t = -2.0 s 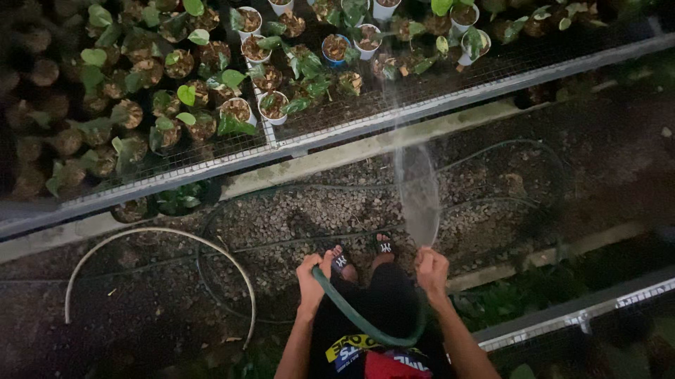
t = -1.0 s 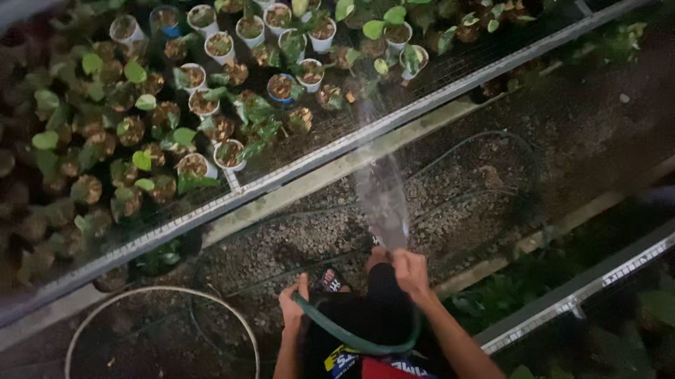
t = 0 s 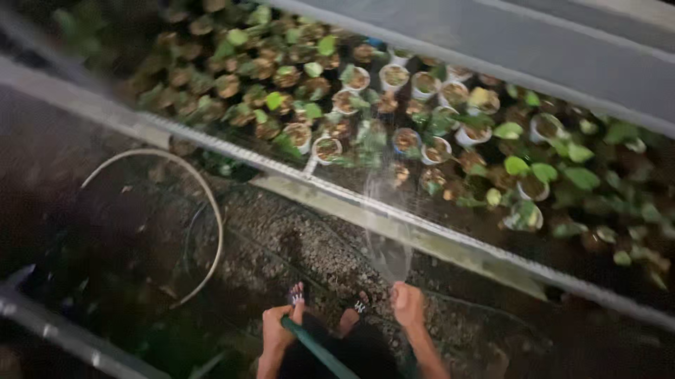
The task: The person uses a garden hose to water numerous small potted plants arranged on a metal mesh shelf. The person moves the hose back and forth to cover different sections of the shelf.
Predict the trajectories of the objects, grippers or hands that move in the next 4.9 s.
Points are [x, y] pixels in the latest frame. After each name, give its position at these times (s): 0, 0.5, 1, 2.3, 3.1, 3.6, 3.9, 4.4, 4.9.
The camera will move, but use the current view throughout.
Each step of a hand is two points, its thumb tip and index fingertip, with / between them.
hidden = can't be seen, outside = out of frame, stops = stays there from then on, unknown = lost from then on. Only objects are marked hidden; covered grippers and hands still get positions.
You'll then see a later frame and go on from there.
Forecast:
green garden hose: [329, 360] [309, 347] [252, 339] [200, 260] [172, 260] [165, 257] [160, 261] [167, 266] [163, 266]
left hand: [300, 300]/[289, 318] [286, 298]/[274, 320] [245, 277]/[231, 299] [195, 176]/[178, 183] [188, 200]/[169, 211] [182, 174]/[179, 193] [178, 189]/[169, 204] [192, 200]/[176, 210] [191, 204]/[169, 213]
right hand: [393, 275]/[397, 294] [376, 274]/[374, 291] [342, 286]/[334, 298] [308, 239]/[295, 252] [266, 245]/[257, 261] [260, 231]/[248, 247] [257, 235]/[248, 251] [253, 247]/[241, 261] [224, 242]/[223, 254]

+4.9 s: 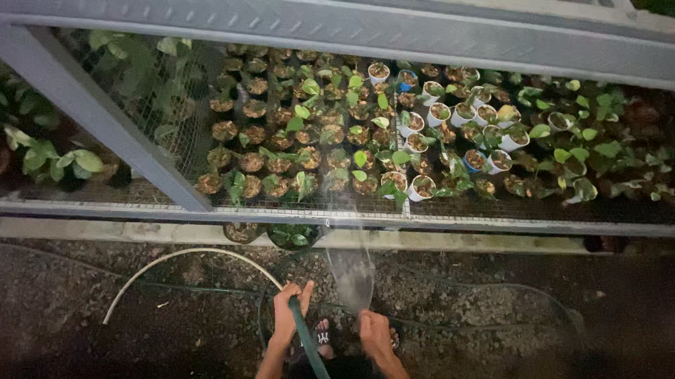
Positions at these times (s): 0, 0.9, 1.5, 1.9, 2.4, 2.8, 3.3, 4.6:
green garden hose: [314, 358] [283, 342] [276, 329] [275, 325] [272, 324] [277, 323] [268, 327] [269, 326]
left hand: [313, 282]/[294, 300] [274, 286]/[264, 308] [254, 284]/[254, 301] [261, 278]/[259, 295] [271, 277]/[262, 296] [278, 274]/[270, 290] [254, 282]/[258, 297] [272, 281]/[263, 302]
right hand: [361, 307]/[361, 320] [339, 290]/[337, 301] [339, 266]/[346, 283] [351, 267]/[352, 281] [361, 263]/[359, 279] [380, 271]/[375, 284] [352, 271]/[348, 286] [355, 272]/[353, 288]

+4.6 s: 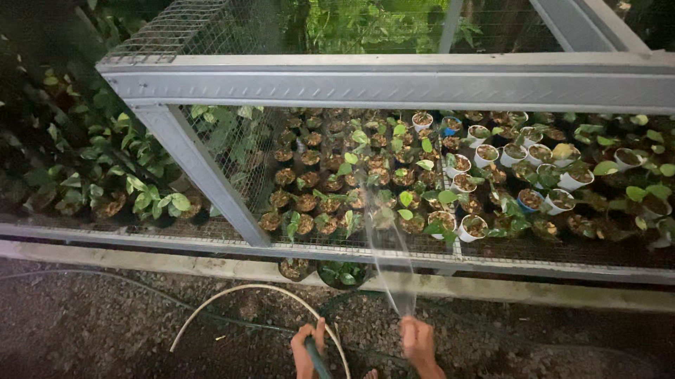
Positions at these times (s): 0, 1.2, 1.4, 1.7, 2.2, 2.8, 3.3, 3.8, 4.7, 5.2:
green garden hose: [319, 362] [326, 362] [331, 360] [337, 357] [333, 360] outside outside outside outside outside
left hand: [323, 318]/[313, 338] [330, 313]/[320, 335] [322, 311]/[318, 331] [335, 311]/[325, 327] [332, 308]/[326, 327] [343, 309]/[333, 328] [346, 314]/[333, 333] [350, 308]/[336, 325] [268, 323]/[246, 293] [245, 340]/[225, 315]
right hand: [405, 312]/[403, 329] [415, 318]/[410, 328] [434, 320]/[433, 337] [452, 327]/[451, 344] [414, 312]/[413, 327] [447, 322]/[440, 337] [441, 325]/[434, 339] [436, 325]/[431, 341] [438, 332]/[440, 352] [438, 334]/[433, 352]

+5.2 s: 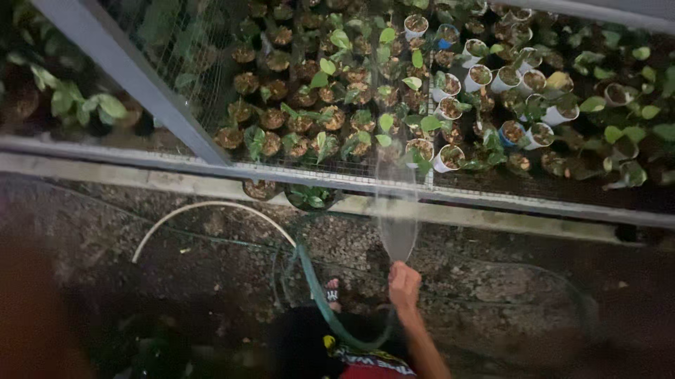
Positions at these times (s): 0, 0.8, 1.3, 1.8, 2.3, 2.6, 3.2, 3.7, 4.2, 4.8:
green garden hose: [346, 337] [375, 349] [352, 328] [309, 306] [317, 307] [319, 308] [325, 311] stops
left hand: [199, 270]/[172, 246] [345, 204]/[335, 197] [337, 219]/[327, 220] [312, 243]/[301, 260] [309, 250]/[302, 261] [305, 252]/[301, 262] [309, 252]/[303, 264] [306, 257]/[303, 264] [310, 255]/[304, 267] [311, 255]/[306, 263]
right hand: [400, 258]/[393, 274] [362, 273]/[358, 292] [365, 270]/[364, 283] [386, 265]/[386, 287] [382, 260]/[386, 279] [380, 262]/[384, 272] [379, 259]/[384, 277] [368, 266]/[367, 279] [379, 265]/[381, 280] [371, 268]/[375, 280]

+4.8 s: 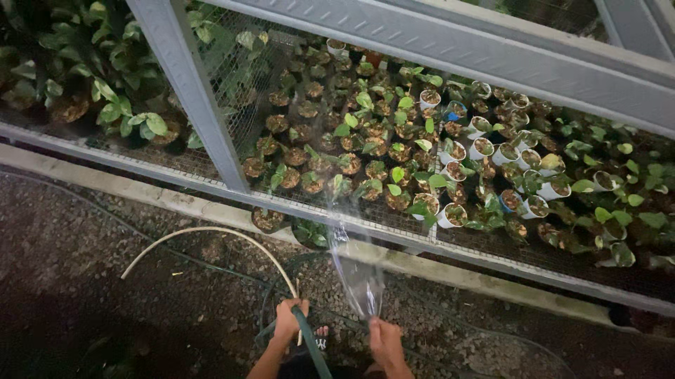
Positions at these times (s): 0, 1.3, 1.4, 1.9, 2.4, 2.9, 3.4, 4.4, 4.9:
green garden hose: [317, 356] [320, 358] [321, 357] [352, 349] [367, 355] [366, 357] [369, 350] [342, 366] [346, 369]
left hand: [312, 292]/[305, 300] [300, 291]/[295, 304] [297, 292]/[291, 307] [315, 289]/[309, 307] [331, 294]/[325, 310] [330, 302]/[328, 318] [344, 297]/[339, 315] [333, 299]/[326, 308] [337, 298]/[328, 306]
right hand: [370, 313]/[372, 327] [375, 302]/[371, 313] [385, 294]/[382, 310] [404, 283]/[401, 292] [407, 282]/[409, 298] [403, 292]/[398, 300] [418, 295]/[422, 311] [398, 332]/[401, 344] [429, 345]/[418, 361]

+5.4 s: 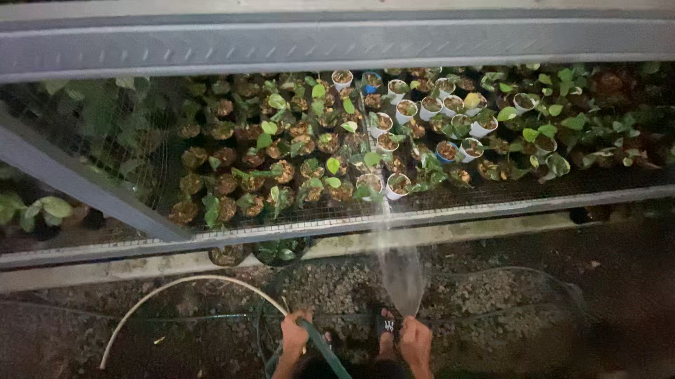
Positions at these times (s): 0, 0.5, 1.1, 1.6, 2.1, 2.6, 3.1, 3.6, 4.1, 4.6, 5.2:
green garden hose: [331, 358] [310, 350] [303, 348] [307, 343] [295, 344] [290, 351] [302, 345] [299, 343] [296, 341] [301, 336] [293, 337]
left hand: [314, 299]/[310, 309] [301, 298]/[296, 311] [295, 301]/[291, 315] [300, 296]/[294, 306] [290, 299]/[284, 308] [288, 304]/[286, 313] [295, 303]/[291, 318] [292, 300]/[289, 314] [299, 299]/[293, 313] [301, 302]/[296, 309] [286, 296]/[298, 308]
right hand: [407, 308]/[400, 327] [391, 303]/[387, 321] [391, 300]/[388, 320] [401, 299]/[396, 317] [382, 294]/[387, 311] [361, 297]/[363, 315] [383, 298]/[388, 313] [379, 294]/[382, 310] [354, 296]/[364, 319] [383, 292]/[389, 298] [361, 314]/[365, 301]

